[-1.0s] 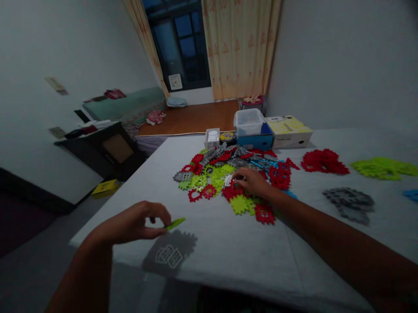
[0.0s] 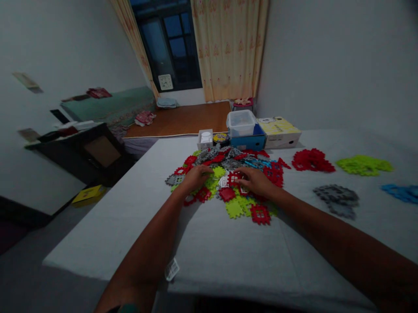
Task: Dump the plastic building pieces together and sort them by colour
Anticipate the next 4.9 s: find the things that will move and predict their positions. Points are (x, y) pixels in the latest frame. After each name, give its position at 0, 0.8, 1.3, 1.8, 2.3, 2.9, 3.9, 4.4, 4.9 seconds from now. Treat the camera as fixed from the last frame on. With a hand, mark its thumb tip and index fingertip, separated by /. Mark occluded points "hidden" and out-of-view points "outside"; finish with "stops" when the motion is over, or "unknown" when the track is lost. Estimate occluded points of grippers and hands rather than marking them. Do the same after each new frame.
small white window piece: hidden hidden hidden hidden (253, 163) (346, 167) (354, 167) outside outside
white lattice window piece: (172, 270) (170, 289) hidden hidden hidden hidden hidden hidden hidden
left hand: (209, 176)/(214, 174) (210, 179)/(216, 176) (216, 174)/(218, 171) (212, 174)/(214, 175) (220, 182)/(222, 180) stops
right hand: (237, 181)/(233, 174) (185, 285)/(175, 292) (229, 188)/(227, 175) (230, 177)/(229, 176) (259, 162)/(255, 163) (355, 168)/(347, 166) (352, 166)/(343, 166) outside outside

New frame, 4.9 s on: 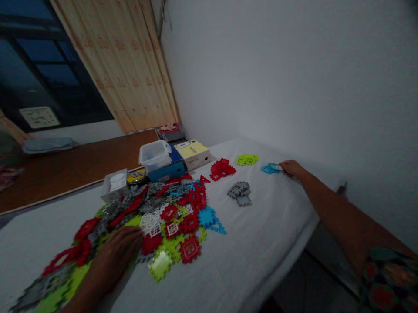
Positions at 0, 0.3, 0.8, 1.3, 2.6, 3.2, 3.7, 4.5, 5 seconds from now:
small white window piece: (278, 167) (263, 181) (286, 182) stops
bunch of blue pieces: (270, 169) (270, 169) (270, 169) hidden (261, 166) stops
right hand: (280, 164)/(277, 166) (263, 176)/(263, 177) (235, 159)/(246, 154) unknown

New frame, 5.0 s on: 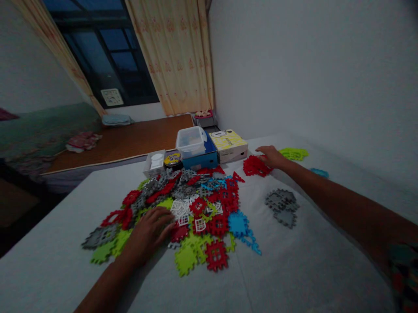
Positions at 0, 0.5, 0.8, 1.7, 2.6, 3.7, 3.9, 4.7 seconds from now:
lime green tile with hole: hidden hidden hidden hidden (200, 230) (208, 220) (210, 216) hidden
left hand: (172, 228)/(174, 219) (164, 224)/(167, 223) (164, 224)/(167, 223) (164, 224)/(168, 223) (161, 222)/(159, 226) (161, 222)/(158, 227) (161, 221)/(159, 226) (162, 221)/(161, 220)
right hand: (256, 157)/(254, 153) (220, 207)/(214, 189) (221, 195)/(224, 198) (210, 192)/(207, 189) (203, 203)/(201, 196) (212, 216)/(213, 215) (213, 214)/(215, 211) unknown

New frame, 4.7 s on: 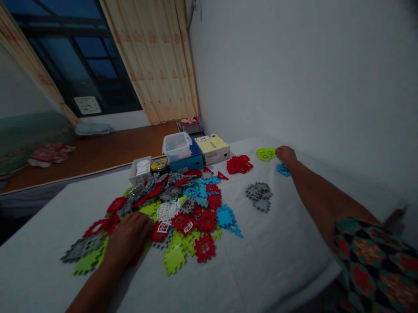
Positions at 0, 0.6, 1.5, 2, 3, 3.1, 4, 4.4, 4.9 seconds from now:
blue square tile: (225, 216) (225, 216) (226, 220) (225, 215) (288, 173) (288, 173) hidden hidden hidden
blue toothed tile: hidden hidden hidden hidden (226, 219) (225, 219) (287, 169) (287, 172) hidden
left hand: (152, 222)/(150, 223) (152, 223)/(151, 222) (152, 224)/(153, 225) (153, 224)/(152, 225) (152, 224)/(151, 223) (153, 223)/(151, 224) (152, 224)/(151, 222) (152, 223)/(151, 224) (160, 223)/(165, 220)

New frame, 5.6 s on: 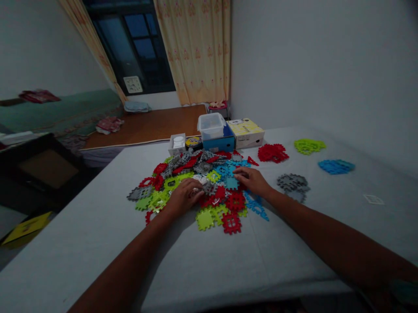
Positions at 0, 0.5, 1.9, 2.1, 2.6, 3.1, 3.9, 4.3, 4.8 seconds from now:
gray square tile: (208, 188) (207, 192) (207, 191) (206, 190) (212, 192) (279, 153) (288, 159) (289, 180) hidden
light blue solid tile: (232, 183) (236, 186) (243, 193) (243, 193) (243, 193) (243, 193) (243, 193) (243, 193) (239, 189)
left hand: (203, 192)/(202, 190) (197, 192)/(198, 180) (198, 192)/(200, 178) (197, 192)/(200, 178) (209, 203)/(210, 182) (205, 196)/(210, 188) (204, 197)/(211, 193) (208, 199)/(215, 195) (208, 201)/(214, 195)
right hand: (235, 176)/(232, 174) (235, 194)/(231, 180) (246, 191)/(235, 179) (246, 172)/(242, 170) (222, 205)/(214, 183) (281, 156)/(281, 146) (292, 165)/(286, 156) (292, 184)/(282, 172) (245, 208)/(234, 190)

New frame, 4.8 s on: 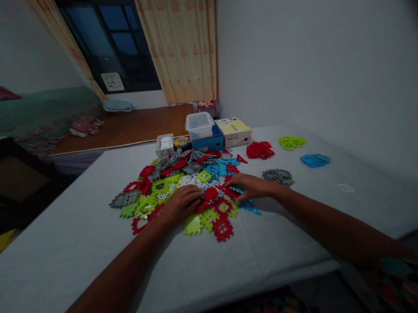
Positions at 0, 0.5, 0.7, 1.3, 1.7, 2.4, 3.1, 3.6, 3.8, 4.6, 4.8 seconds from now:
blue frame tile: hidden hidden (215, 170) (244, 155) (311, 158) hidden hidden hidden hidden hidden hidden
light blue solid tile: (230, 187) (226, 183) (228, 192) (228, 192) (228, 192) (229, 196) (159, 229) stops
left hand: (199, 202)/(205, 195) (200, 202)/(205, 195) (200, 202)/(205, 196) (199, 201)/(203, 195) (197, 199)/(198, 195) (231, 202)/(234, 189) (163, 224)/(172, 214) (197, 192)/(202, 190) (193, 190)/(198, 188) (189, 190)/(193, 188) (189, 190)/(193, 188)
right hand: (236, 206)/(225, 189) (222, 193)/(218, 179) (218, 176)/(213, 169) (248, 153)/(246, 153) (322, 153)/(322, 152) (248, 161)/(242, 159) (228, 169)/(223, 167) (220, 170)/(216, 168) (221, 169)/(216, 167) (227, 166)/(224, 164) (224, 183)/(219, 174)

